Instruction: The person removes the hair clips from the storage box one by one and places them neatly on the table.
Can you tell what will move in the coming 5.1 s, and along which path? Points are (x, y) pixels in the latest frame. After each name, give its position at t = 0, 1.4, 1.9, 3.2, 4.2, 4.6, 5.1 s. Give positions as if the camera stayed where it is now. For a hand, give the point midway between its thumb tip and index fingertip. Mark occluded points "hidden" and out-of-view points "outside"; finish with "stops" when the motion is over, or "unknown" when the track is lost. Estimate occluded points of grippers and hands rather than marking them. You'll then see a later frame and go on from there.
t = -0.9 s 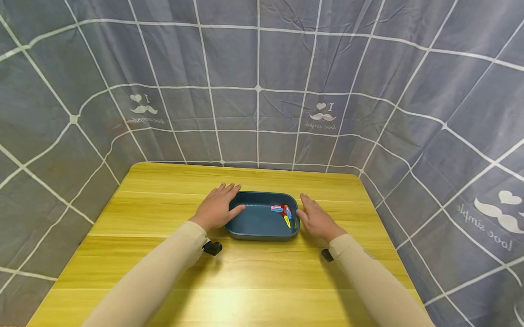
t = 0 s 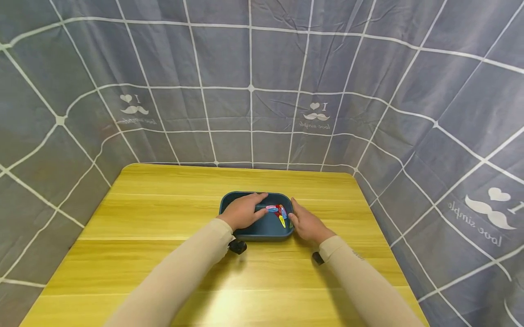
pink hair clip: (271, 207) hidden hidden (277, 216) stops
left hand: (266, 203) (278, 212) (274, 215) stops

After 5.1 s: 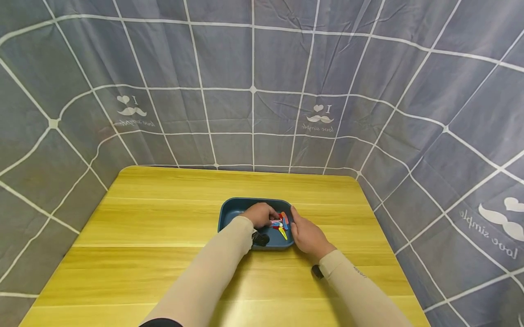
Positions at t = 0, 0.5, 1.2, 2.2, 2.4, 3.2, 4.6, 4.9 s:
pink hair clip: (276, 222) (277, 224) (276, 221) (269, 206) (267, 202) (232, 190) (206, 211) (206, 211)
left hand: (273, 223) (272, 225) (274, 224) (271, 209) (268, 204) (234, 189) (207, 210) (207, 210)

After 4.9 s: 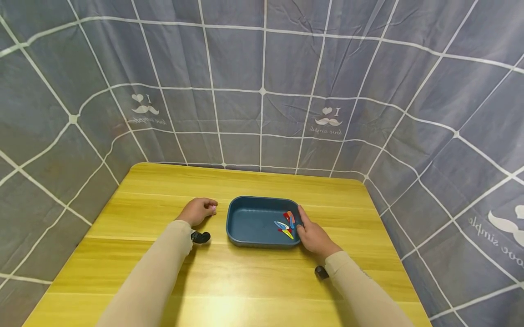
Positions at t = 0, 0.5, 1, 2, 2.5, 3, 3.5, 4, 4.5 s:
left hand: (214, 208) (215, 210) (215, 210) (215, 207) (215, 197) (246, 197) (269, 207) (276, 211) (278, 213)

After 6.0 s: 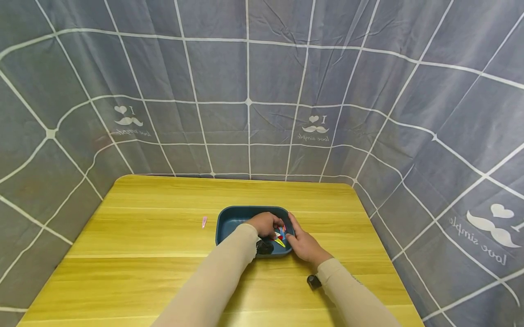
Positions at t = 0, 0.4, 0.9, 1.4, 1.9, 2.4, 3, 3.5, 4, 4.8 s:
white hair clip: (278, 233) (277, 233) (278, 232) (279, 230) (277, 226) (271, 216) (241, 194) (215, 186) (204, 190) (192, 207)
left hand: (278, 234) (277, 234) (276, 233) (278, 233) (277, 227) (271, 217) (241, 194) (214, 186) (202, 189) (189, 206)

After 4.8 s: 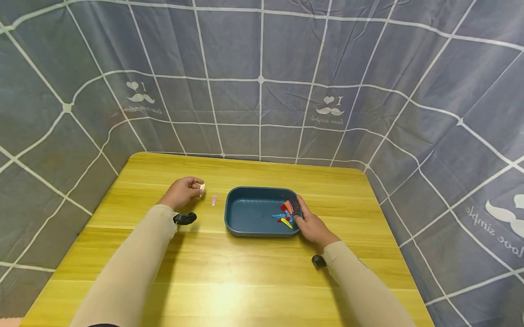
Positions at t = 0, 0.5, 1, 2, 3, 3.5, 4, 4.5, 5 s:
white hair clip: (202, 188) (204, 195) (207, 196) (208, 198) stops
left hand: (200, 187) (202, 195) (205, 197) (206, 198) (207, 199) (207, 199) (211, 185) (247, 186) (272, 197)

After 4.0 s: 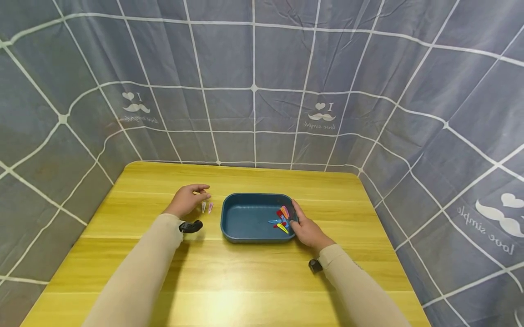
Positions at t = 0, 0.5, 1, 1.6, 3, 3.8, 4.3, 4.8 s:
left hand: (207, 192) (242, 191) (267, 202) (279, 212) (282, 222) stops

